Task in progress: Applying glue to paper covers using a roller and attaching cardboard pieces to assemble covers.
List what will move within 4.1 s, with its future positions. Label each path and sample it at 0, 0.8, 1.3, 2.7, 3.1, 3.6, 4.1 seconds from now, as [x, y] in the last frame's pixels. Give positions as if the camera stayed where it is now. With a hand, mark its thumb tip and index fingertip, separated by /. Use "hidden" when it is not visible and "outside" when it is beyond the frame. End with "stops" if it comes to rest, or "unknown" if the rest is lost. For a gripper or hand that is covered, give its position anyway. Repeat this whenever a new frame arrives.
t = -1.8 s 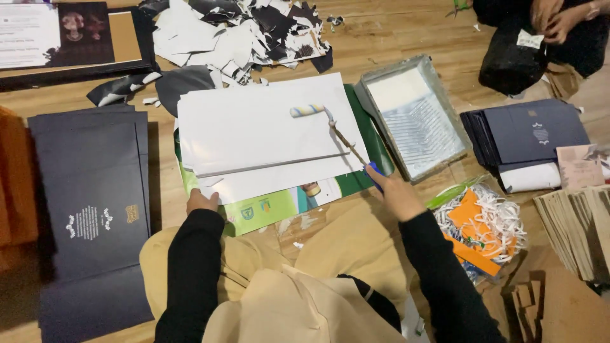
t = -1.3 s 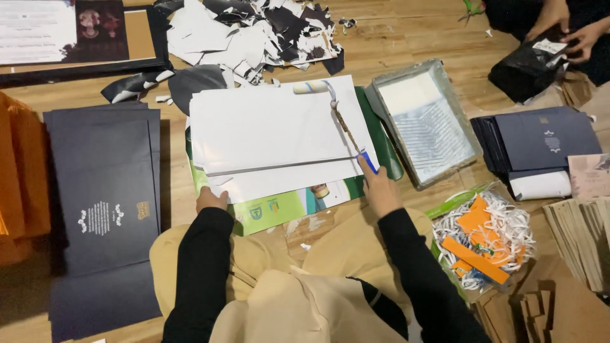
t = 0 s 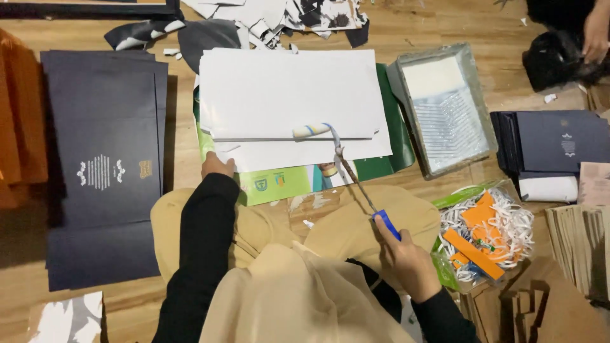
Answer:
paint roller with blue handle: [348, 170] [331, 158] [278, 80] [295, 146] [247, 95] [264, 138] [286, 162]
right hand: [384, 245]/[377, 214] [379, 227]/[365, 199] [325, 135]/[309, 112] [361, 200]/[338, 177] [303, 149]/[281, 129] [324, 192]/[302, 172] [351, 228]/[326, 201]

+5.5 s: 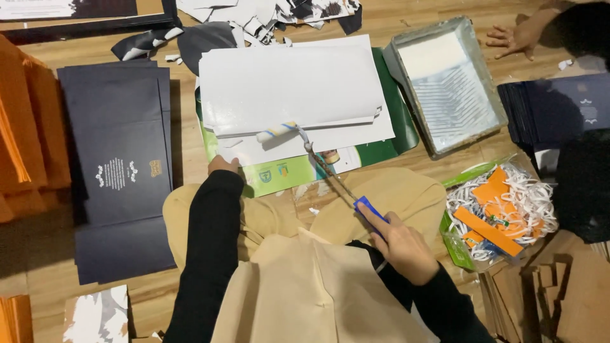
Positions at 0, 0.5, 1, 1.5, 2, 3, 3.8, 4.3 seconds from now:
paint roller with blue handle: [322, 164] [335, 148] [353, 129] [341, 158] [368, 130] [392, 121] [406, 125] [417, 144]
right hand: [373, 234]/[359, 207] [373, 222]/[361, 194] [389, 209]/[379, 179] [385, 230]/[372, 204] [396, 195]/[389, 169] [417, 192]/[413, 165] [435, 187]/[430, 160] [468, 201]/[455, 174]

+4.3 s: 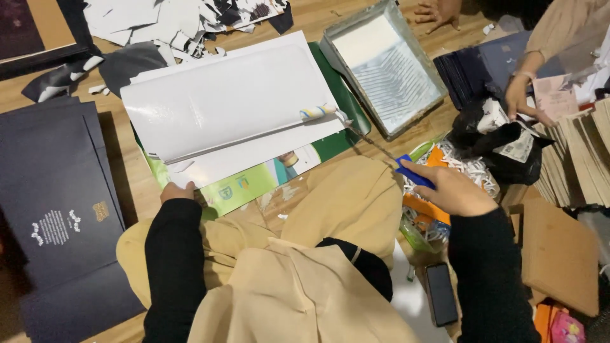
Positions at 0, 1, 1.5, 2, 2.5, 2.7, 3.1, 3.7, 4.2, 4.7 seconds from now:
paint roller with blue handle: [362, 136] [319, 74] [266, 137] [270, 144] [324, 121] [360, 87] [395, 102] [387, 108] stops
left hand: [191, 182]/[177, 187] [191, 188]/[177, 191] [191, 188]/[177, 190] [156, 165]/[124, 158] [147, 162]/[144, 160] [139, 164]/[135, 160] [154, 176]/[136, 178] [156, 184]/[144, 184] [160, 184]/[145, 178] [156, 187]/[136, 179]
right hand: [417, 188]/[402, 162] [345, 117]/[335, 95] [325, 187]/[306, 167] [328, 194]/[311, 177] [371, 179]/[360, 155] [399, 164]/[394, 132] [402, 157]/[407, 136] [342, 126]/[343, 130] [328, 118]/[328, 115] [327, 119]/[324, 113]

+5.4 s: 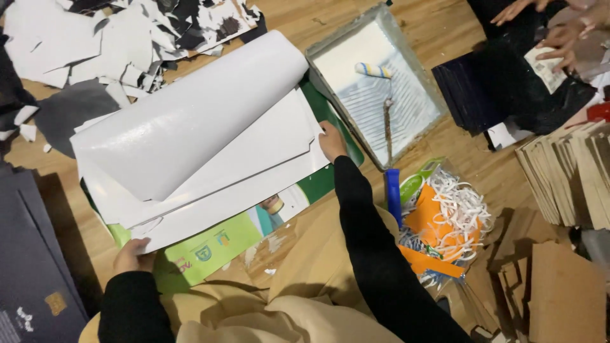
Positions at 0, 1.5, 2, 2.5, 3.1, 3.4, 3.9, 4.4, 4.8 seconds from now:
glossy white cover sheet with dark underside: [189, 118] [154, 5] [154, 5] [154, 5] [154, 5] outside [177, 49] [218, 174] [208, 151]
stack of white paper sheets: [219, 167] [176, 60] stops
green printed poster: [243, 229] [225, 166] [224, 183] [218, 173] [234, 175] stops
left hand: [147, 241]/[142, 234] [125, 211]/[79, 207] [131, 249]/[128, 232] [140, 237]/[138, 233] [104, 79]/[86, 77] [99, 40]/[95, 40] [91, 48]/[105, 32] [165, 332]/[176, 277] [36, 271]/[61, 252]
right hand: [323, 137]/[319, 127] [316, 99]/[329, 84] [342, 161]/[349, 149] [334, 151]/[338, 138] [283, 151]/[302, 129] [283, 151]/[301, 128] [275, 131]/[314, 110] [249, 170]/[299, 149] [286, 97]/[295, 83]

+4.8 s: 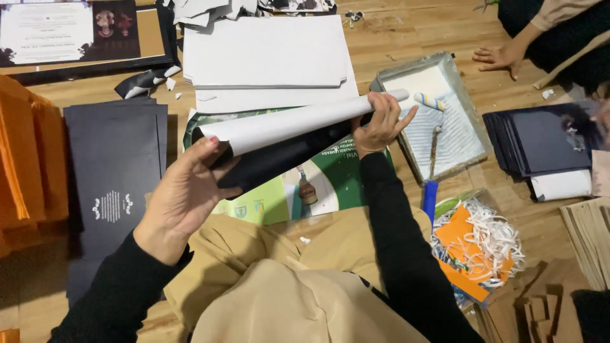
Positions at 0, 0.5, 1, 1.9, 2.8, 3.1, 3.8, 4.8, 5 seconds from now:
glossy white cover sheet with dark underside: [291, 136] [282, 39] [281, 160] [285, 181] [279, 173] [279, 173] [270, 165] [279, 151] [277, 152]
left hand: [212, 141]/[218, 143] [175, 32]/[178, 32] [207, 197]/[204, 200] [277, 165]/[269, 160] [256, 143]/[254, 137] [256, 143]/[253, 135] [202, 141]/[200, 137] [274, 185]/[262, 170] [276, 188]/[261, 170]
right hand: [357, 105]/[366, 94] [345, 26]/[342, 6] [326, 175]/[322, 169] [330, 203]/[322, 197] [275, 124]/[277, 129] [296, 133]/[298, 131] [321, 126]/[322, 121] [349, 166]/[348, 175] [344, 162]/[344, 172]

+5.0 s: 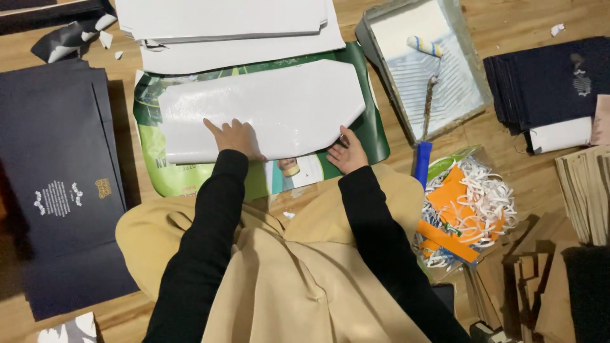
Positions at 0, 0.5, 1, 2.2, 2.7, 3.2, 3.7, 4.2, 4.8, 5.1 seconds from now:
left hand: [261, 158]/[243, 137] [255, 148]/[240, 134] [247, 149]/[235, 121] [184, 169]/[177, 173] [183, 167]/[170, 151] [209, 124]/[216, 98] [185, 114]/[190, 89] [206, 152]/[202, 116] [201, 155]/[197, 123] [215, 152]/[219, 137]
right hand: [340, 126]/[339, 136] [349, 141]/[362, 139] [283, 159]/[275, 133] [277, 165]/[274, 128] [276, 156]/[273, 126] [279, 155]/[271, 117] [296, 107]/[309, 80] [222, 104]/[230, 83] [302, 129]/[317, 111] [303, 154]/[315, 135]

